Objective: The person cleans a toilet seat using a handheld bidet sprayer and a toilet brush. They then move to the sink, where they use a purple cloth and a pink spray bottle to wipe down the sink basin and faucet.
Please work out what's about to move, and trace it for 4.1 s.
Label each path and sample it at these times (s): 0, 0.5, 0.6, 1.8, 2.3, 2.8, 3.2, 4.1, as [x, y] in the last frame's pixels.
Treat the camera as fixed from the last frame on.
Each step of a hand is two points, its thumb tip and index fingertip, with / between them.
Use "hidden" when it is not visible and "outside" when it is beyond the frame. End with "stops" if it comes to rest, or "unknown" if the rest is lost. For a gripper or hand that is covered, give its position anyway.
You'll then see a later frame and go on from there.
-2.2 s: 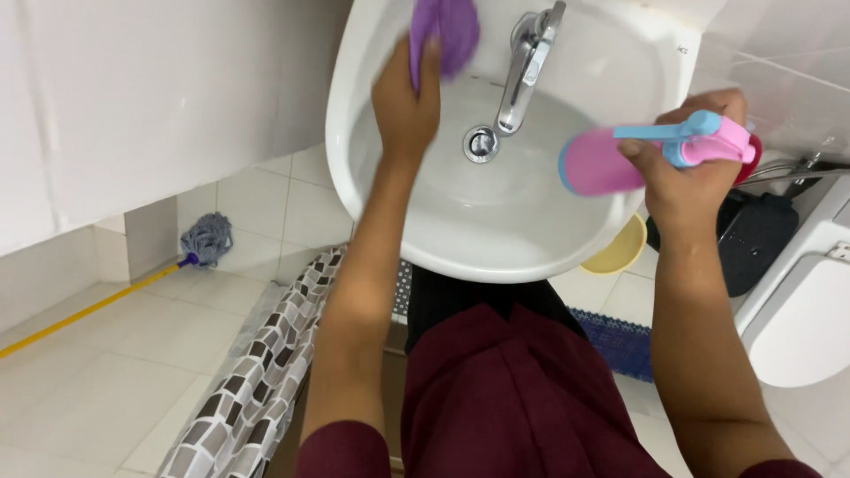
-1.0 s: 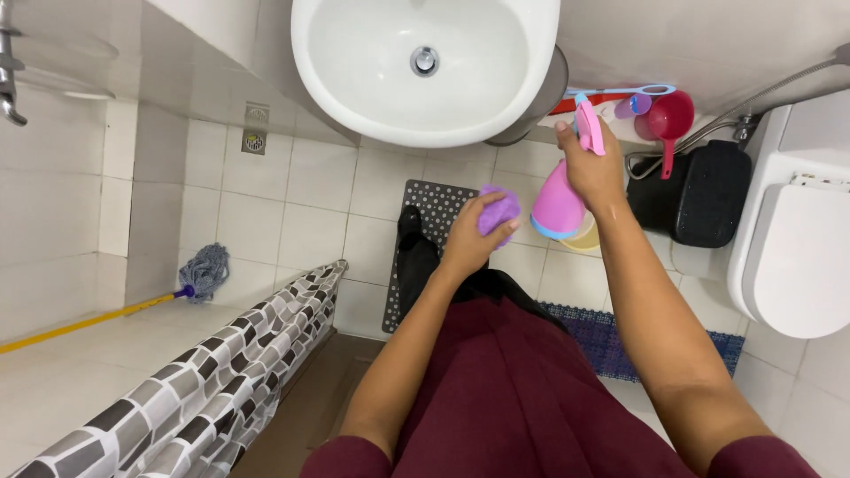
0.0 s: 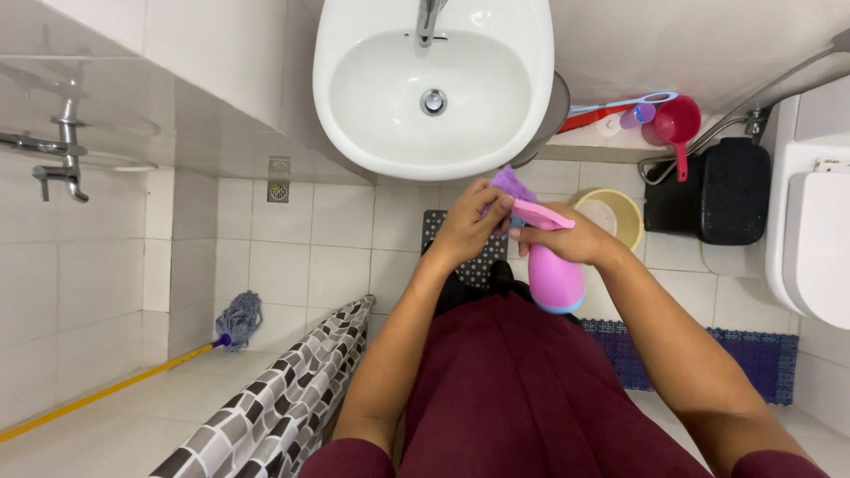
purple cloth: [511, 189] [476, 224] [476, 226] [443, 152] [498, 123] [523, 153] [508, 160] [536, 59]
pink spray bottle: [555, 276] [569, 186] [568, 184] [468, 222] [442, 166] [392, 112] [411, 103] [411, 103]
pink and blue trigger spray head: [538, 215] [578, 105] [574, 104] [470, 155] [408, 108] [366, 73] [397, 68] [397, 68]
left hand: [512, 200]/[513, 213] [486, 216]/[479, 217] [485, 217]/[476, 218] [490, 220]/[454, 168] [434, 135]/[427, 100] [388, 84]/[368, 68] [445, 156]/[428, 133] [521, 123]/[503, 119]
right hand: [514, 236]/[506, 231] [562, 106]/[566, 119] [561, 106]/[565, 115] [448, 178]/[458, 131] [514, 120]/[510, 121] [561, 151]/[544, 145] [520, 152]/[513, 175] [523, 95]/[522, 67]

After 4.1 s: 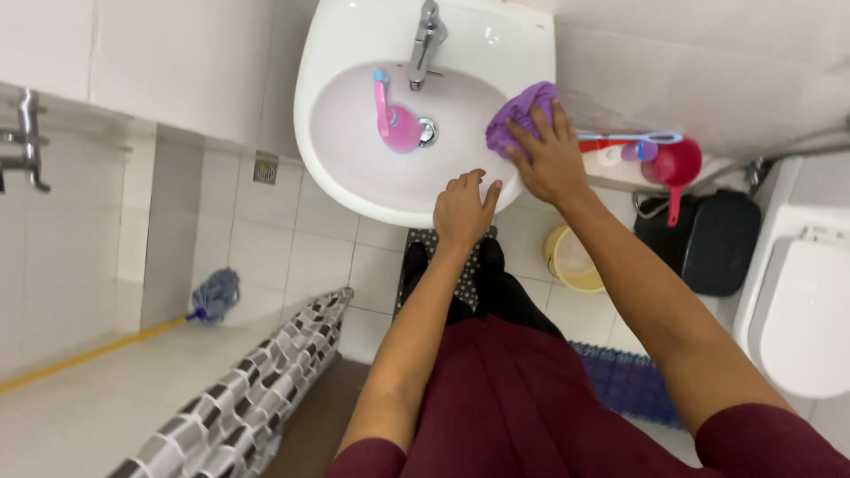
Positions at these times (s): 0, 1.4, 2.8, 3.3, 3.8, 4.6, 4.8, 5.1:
purple cloth: [521, 118] [533, 186] [546, 93] [552, 154] [505, 220] [478, 238] [478, 232] [479, 239]
pink spray bottle: [400, 129] [400, 129] [400, 129] [400, 129] [400, 129] [400, 129] [407, 135] [412, 190]
pink and blue trigger spray head: [381, 102] [381, 102] [381, 102] [381, 102] [381, 102] [381, 102] [372, 106] [346, 152]
left hand: [497, 183]/[481, 174] [495, 230]/[485, 186] [503, 230]/[482, 196] [502, 224]/[482, 196] [474, 223]/[450, 206] [415, 132]/[353, 122] [405, 111]/[385, 108] [377, 169]/[350, 151]
right hand: [503, 154]/[506, 123] [509, 176]/[514, 147] [518, 134]/[514, 90] [523, 157]/[512, 146] [463, 223]/[465, 197] [481, 234]/[463, 200] [476, 232]/[467, 201] [474, 231]/[466, 201]

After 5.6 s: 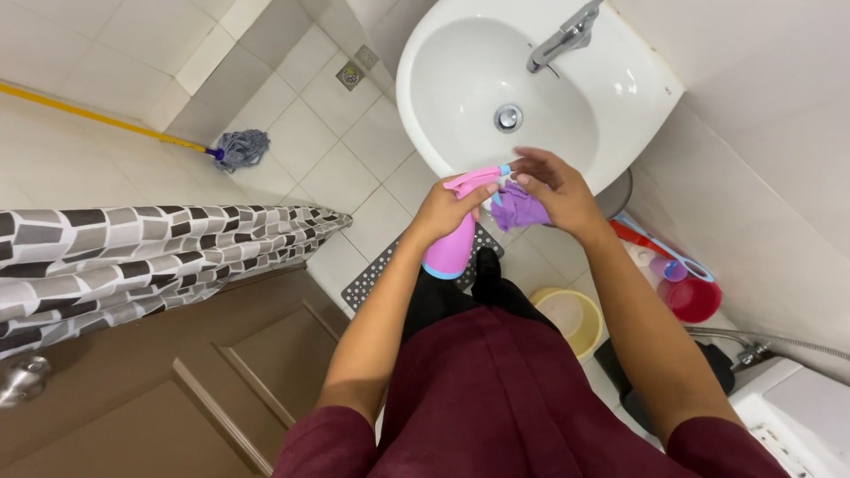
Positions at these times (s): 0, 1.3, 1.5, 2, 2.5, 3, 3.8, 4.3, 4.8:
purple cloth: [518, 207] [518, 207] [500, 219] [494, 213] [481, 215] [393, 102] [475, 175] [409, 48] [403, 15]
pink spray bottle: [450, 243] [457, 285] [446, 265] [421, 263] [418, 271] [411, 312] [388, 186] [374, 218] [359, 206]
pink and blue trigger spray head: [477, 182] [471, 216] [439, 204] [420, 199] [426, 206] [394, 252] [386, 108] [360, 146] [330, 143]
left hand: [493, 190]/[492, 188] [490, 225]/[493, 223] [462, 212]/[462, 201] [437, 201]/[434, 203] [440, 206]/[431, 217] [407, 245]/[403, 243] [399, 108]/[394, 124] [376, 143]/[371, 148] [349, 138]/[355, 140]
right hand: [520, 179]/[518, 153] [495, 189]/[496, 210] [511, 192]/[513, 197] [515, 226]/[518, 194] [503, 226]/[503, 194] [404, 102]/[428, 75] [477, 202]/[490, 190] [396, 75]/[431, 50] [408, 96]/[412, 54]

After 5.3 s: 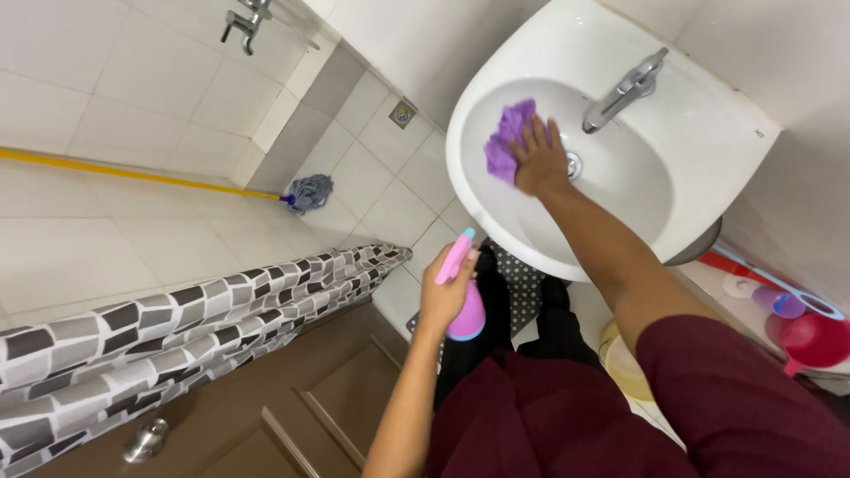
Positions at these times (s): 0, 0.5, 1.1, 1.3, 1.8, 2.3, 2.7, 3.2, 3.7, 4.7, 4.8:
purple cloth: [510, 138] [575, 211] [569, 243] [572, 243] [572, 247] [571, 244] [569, 244] [568, 244] [600, 215] stops
pink spray bottle: [465, 309] [454, 322] [478, 288] [483, 289] [488, 297] [484, 295] [475, 296] [491, 286] [499, 307] [509, 323] [510, 316]
pink and blue trigger spray head: [456, 256] [434, 272] [495, 218] [496, 220] [488, 235] [489, 229] [479, 227] [492, 222] [500, 247] [518, 257] [521, 247]
left hand: [476, 251]/[477, 242] [450, 264]/[453, 257] [511, 222]/[506, 222] [512, 226]/[501, 226] [512, 248]/[507, 222] [518, 248]/[496, 241] [513, 241]/[488, 242] [525, 243]/[512, 226] [528, 270]/[526, 253] [549, 283]/[550, 268] [551, 277]/[550, 260]
right hand: [512, 165]/[510, 136] [564, 240]/[588, 210] [573, 254]/[584, 243] [576, 254]/[585, 242] [578, 257]/[590, 248] [576, 256]/[589, 249] [576, 255]/[589, 247] [579, 253]/[590, 236] [542, 249]/[530, 217] [549, 247]/[543, 241] [554, 235]/[552, 234]

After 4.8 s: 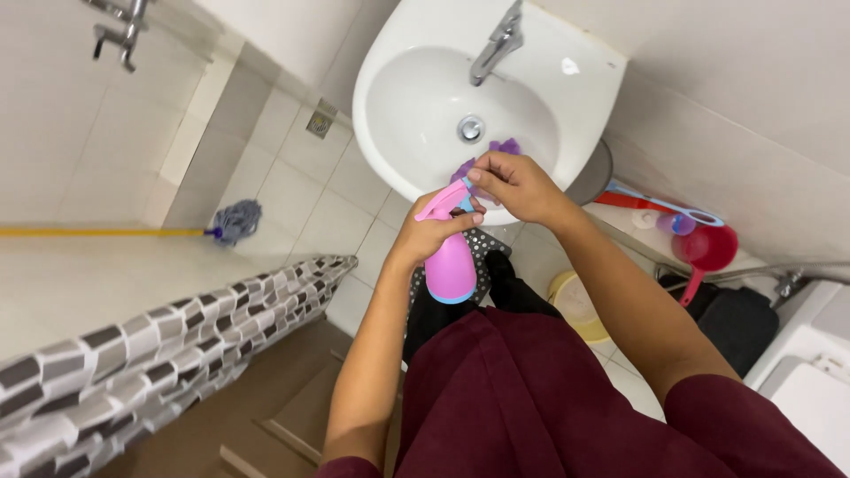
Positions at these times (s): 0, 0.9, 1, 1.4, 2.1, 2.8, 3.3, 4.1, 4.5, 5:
pink spray bottle: [449, 267] [452, 215] [463, 219] [486, 237] [480, 167] [483, 136] [478, 146] [491, 127] [488, 123] [489, 119]
pink and blue trigger spray head: [446, 199] [404, 135] [411, 141] [427, 158] [461, 131] [468, 101] [406, 104] [406, 59] [478, 4] [472, 23]
chrome faucet lever: [507, 25] [507, 25] [507, 25] [507, 25] [507, 25] [507, 25] [507, 25] [507, 25] [525, 22] [526, 24]
left hand: [478, 220]/[475, 206] [421, 176]/[432, 151] [430, 179]/[442, 163] [458, 195]/[475, 189] [470, 156]/[466, 148] [485, 125]/[474, 112] [446, 105]/[437, 96] [447, 72]/[443, 69] [507, 13]/[500, 24] [505, 24]/[500, 36]
right hand: [474, 181]/[473, 181] [449, 199]/[430, 189] [458, 206]/[438, 199] [482, 227]/[444, 208] [463, 191]/[471, 142] [476, 136]/[487, 109] [460, 167]/[482, 125] [472, 122]/[496, 97] [474, 120]/[497, 92] [471, 117]/[492, 90]

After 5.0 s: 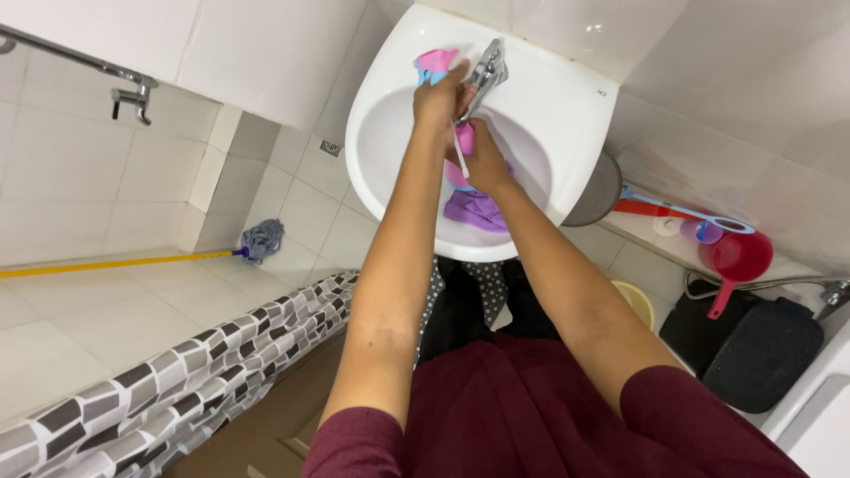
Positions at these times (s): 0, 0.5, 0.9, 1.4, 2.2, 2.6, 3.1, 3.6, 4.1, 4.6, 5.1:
pink spray bottle: [461, 153] [462, 148] [462, 148] [457, 151] [455, 155] [453, 156] [453, 157] [461, 149] [456, 151] [433, 174] [454, 178]
pink and blue trigger spray head: [434, 64] [438, 52] [388, 56] [352, 185] [391, 188] [396, 181] [401, 179] [432, 130] [428, 129] [389, 146] [273, 139]
chrome faucet lever: [487, 61] [487, 51] [495, 58] [495, 58] [495, 58] [495, 58] [495, 58] [495, 58] [492, 57] [477, 75] [477, 75]
left hand: [465, 63]/[464, 72] [471, 76]/[468, 72] [425, 76]/[428, 73] [383, 191]/[379, 188] [408, 196]/[396, 197] [411, 189]/[386, 188] [415, 185]/[421, 174] [474, 178]/[445, 141] [472, 170]/[438, 138] [455, 183]/[416, 151] [325, 147]/[296, 115]
right hand: [443, 153]/[463, 124] [446, 147]/[468, 119] [450, 143]/[470, 115] [442, 145]/[465, 116] [443, 146]/[464, 118] [443, 144]/[463, 117] [444, 143]/[462, 118] [449, 149]/[467, 122] [490, 70]/[490, 87] [440, 220]/[432, 151] [445, 217]/[460, 164]

